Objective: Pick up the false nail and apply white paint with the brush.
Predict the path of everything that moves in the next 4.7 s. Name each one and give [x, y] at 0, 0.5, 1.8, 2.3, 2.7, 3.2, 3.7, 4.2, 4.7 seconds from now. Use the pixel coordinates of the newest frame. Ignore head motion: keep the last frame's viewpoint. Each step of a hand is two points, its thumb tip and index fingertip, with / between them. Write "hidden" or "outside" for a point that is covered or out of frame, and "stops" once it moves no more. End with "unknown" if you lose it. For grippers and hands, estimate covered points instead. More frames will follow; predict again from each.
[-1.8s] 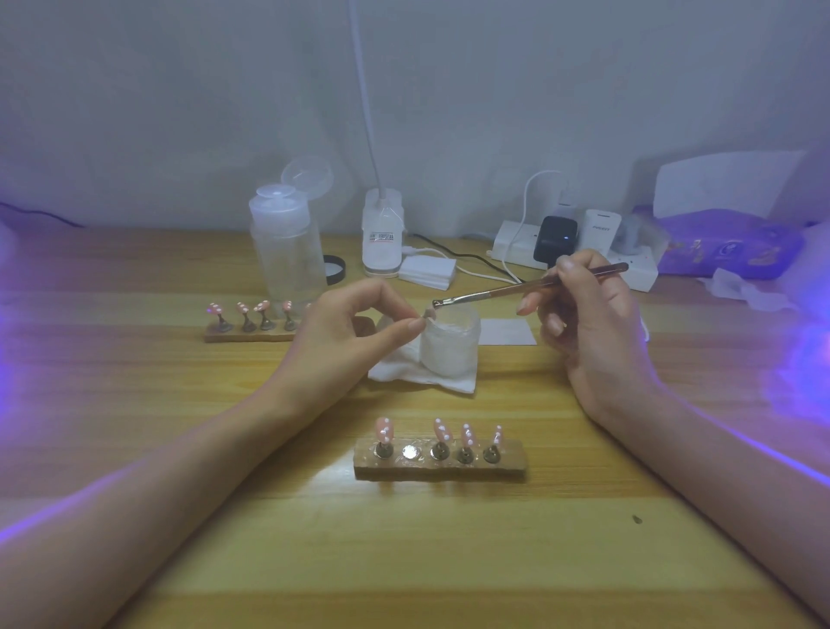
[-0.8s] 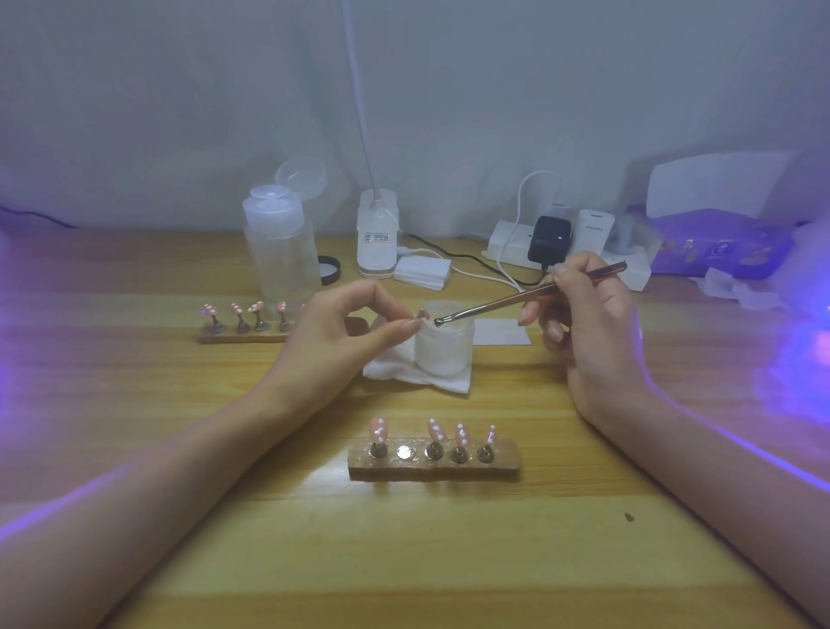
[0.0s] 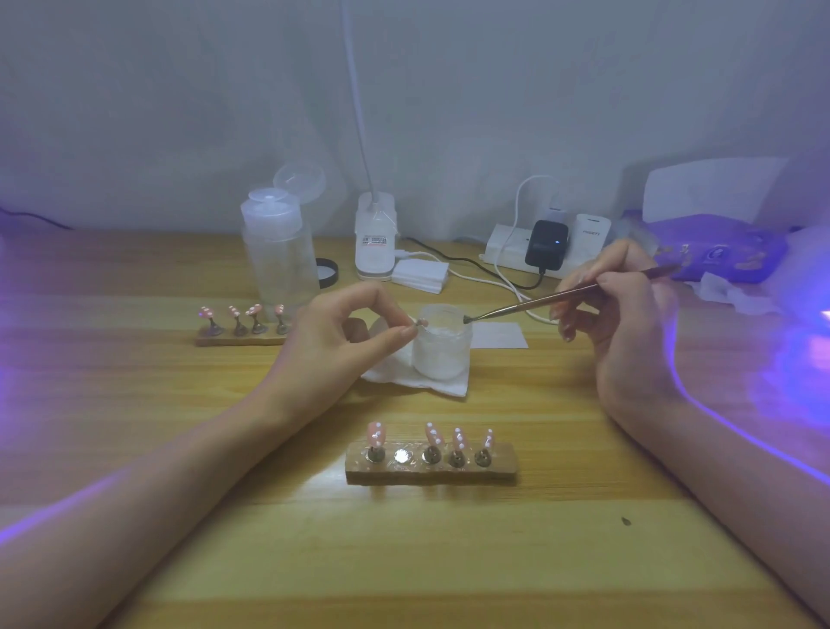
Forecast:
brown-handled nail brush: [571, 293] [524, 291] [524, 291] [520, 298] [521, 300] [530, 298] stops
pink dotted false nail on metal stand: [421, 324] [420, 326] [422, 322] [422, 322] [421, 322] [402, 300] [402, 316] [398, 316] [406, 323]
left hand: [414, 328]/[397, 336] [413, 328]/[400, 335] [413, 327]/[398, 337] [412, 329]/[396, 338] [412, 329]/[399, 337] [400, 305]/[406, 306] [414, 321]/[404, 319] [419, 331]/[393, 326] [422, 336]/[401, 333]
right hand: [591, 280]/[589, 286] [553, 256]/[553, 284] [553, 259]/[556, 286] [546, 266]/[549, 290] [546, 265]/[551, 291] [557, 266]/[560, 290] stops

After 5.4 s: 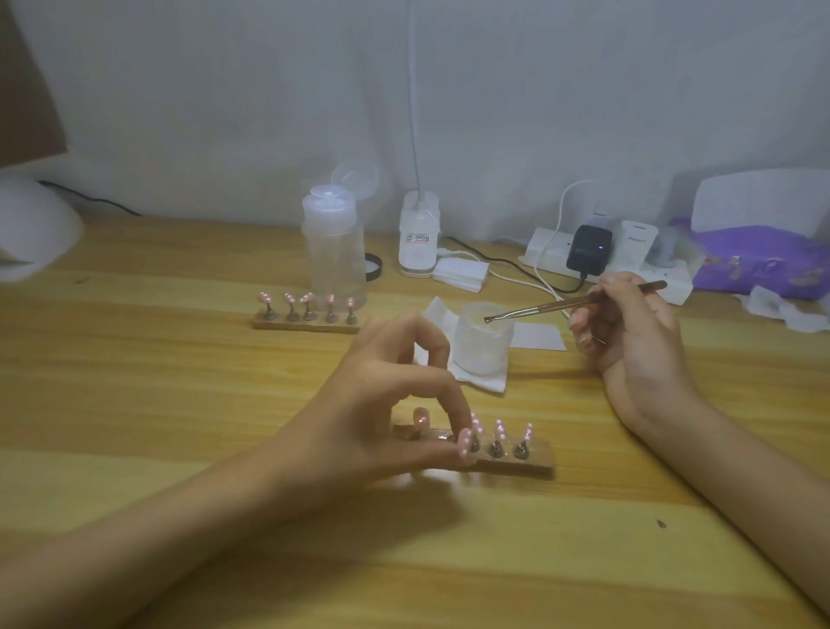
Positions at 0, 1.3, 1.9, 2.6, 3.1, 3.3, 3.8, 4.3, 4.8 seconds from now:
brown-handled nail brush: [575, 302] [577, 299] [553, 293] [573, 295] [573, 290] [561, 289] [556, 292] stops
pink dotted false nail on metal stand: [464, 445] [444, 427] stops
pink dotted false nail on metal stand: [476, 431] [480, 429] [454, 273] [453, 308] [463, 314] stops
left hand: [484, 460]/[475, 440] [499, 424]/[488, 416] [455, 280]/[454, 289] [453, 314]/[445, 309] [456, 319]/[450, 323] stops
right hand: [602, 269]/[604, 291] [606, 270]/[608, 292] [561, 258]/[566, 287] [602, 267]/[603, 286] [605, 259]/[603, 282] [595, 259]/[591, 284] [589, 262]/[589, 287] [589, 265]/[588, 287] [584, 267]/[583, 289]

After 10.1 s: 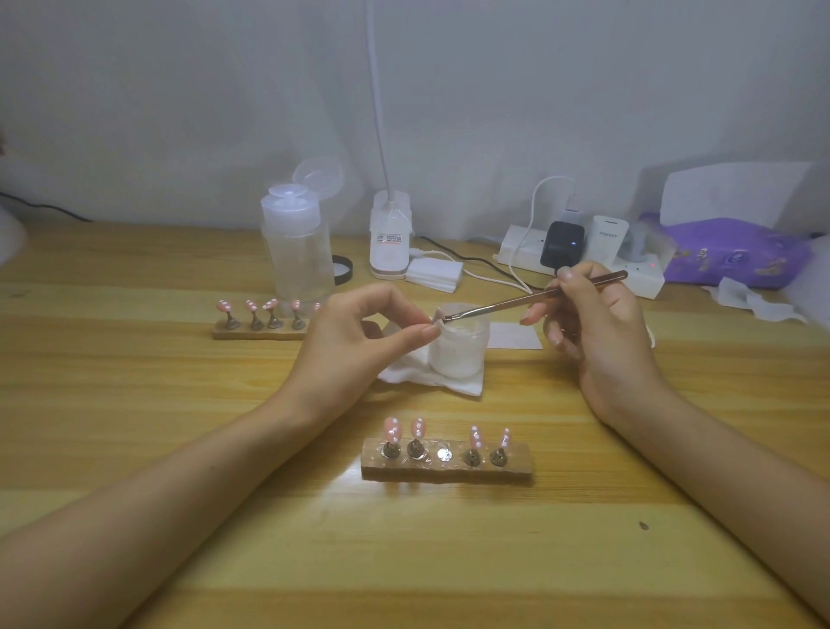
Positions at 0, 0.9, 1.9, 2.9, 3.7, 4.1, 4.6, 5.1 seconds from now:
brown-handled nail brush: [534, 297] [537, 290] [533, 298] [534, 296] [532, 294] [536, 295] [546, 295] [582, 282]
right hand: [563, 264]/[565, 286] [567, 259]/[569, 283] [560, 266]/[565, 287] [562, 264]/[567, 285] [562, 259]/[566, 284] [565, 263]/[572, 284] [573, 264]/[579, 283] [609, 265]/[605, 263]

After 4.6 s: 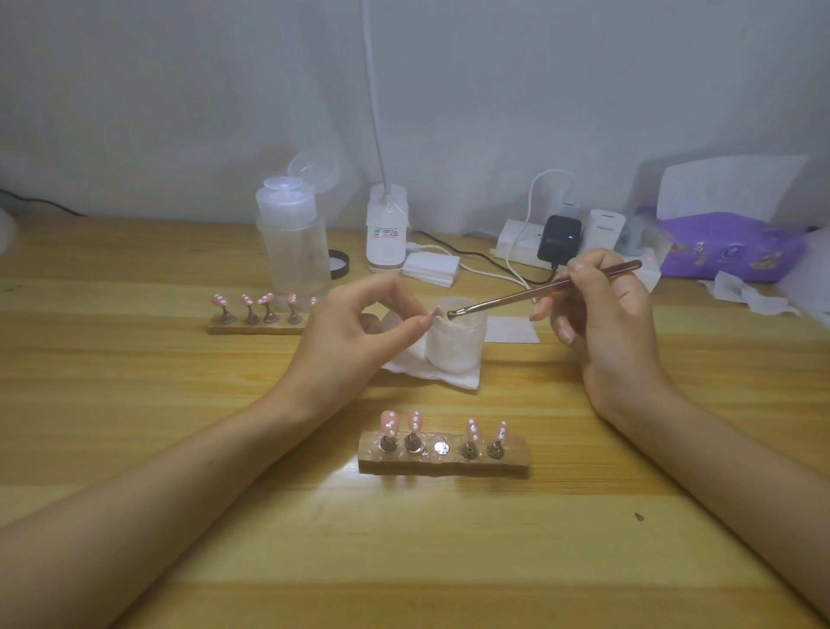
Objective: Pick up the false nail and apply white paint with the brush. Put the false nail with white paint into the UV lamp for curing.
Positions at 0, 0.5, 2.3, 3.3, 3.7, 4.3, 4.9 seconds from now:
brown-handled nail brush: [543, 289] [579, 276] [541, 389] stops
pink dotted false nail on metal stand: [436, 314] [436, 314] [426, 317] hidden hidden outside outside
right hand: [571, 258]/[577, 277] [607, 259]/[603, 256] [619, 359]/[635, 388] unknown

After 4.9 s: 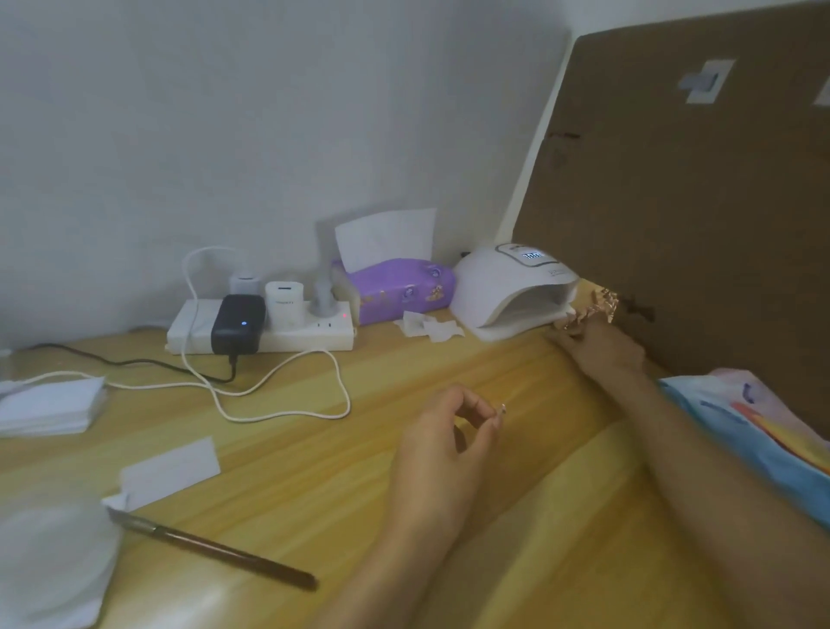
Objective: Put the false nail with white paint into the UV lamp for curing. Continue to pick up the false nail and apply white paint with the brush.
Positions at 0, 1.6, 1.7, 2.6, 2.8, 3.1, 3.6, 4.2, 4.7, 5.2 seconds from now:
brown-handled nail brush: [210, 549] [235, 545] [243, 542] [144, 413] [145, 422] [174, 406] [187, 419] [165, 424] [178, 422] [177, 425]
pink dotted false nail on metal stand: [502, 411] outside outside outside outside outside outside outside outside outside
left hand: [497, 414]/[493, 425] outside outside outside outside outside outside outside outside outside
right hand: [550, 326]/[583, 333] [234, 620]/[178, 609] [233, 546]/[212, 557] [98, 422]/[121, 435] [96, 432]/[124, 442] [144, 396]/[160, 412] [169, 401]/[196, 418] [149, 407]/[182, 424] [162, 403]/[186, 425] [167, 404]/[186, 424]

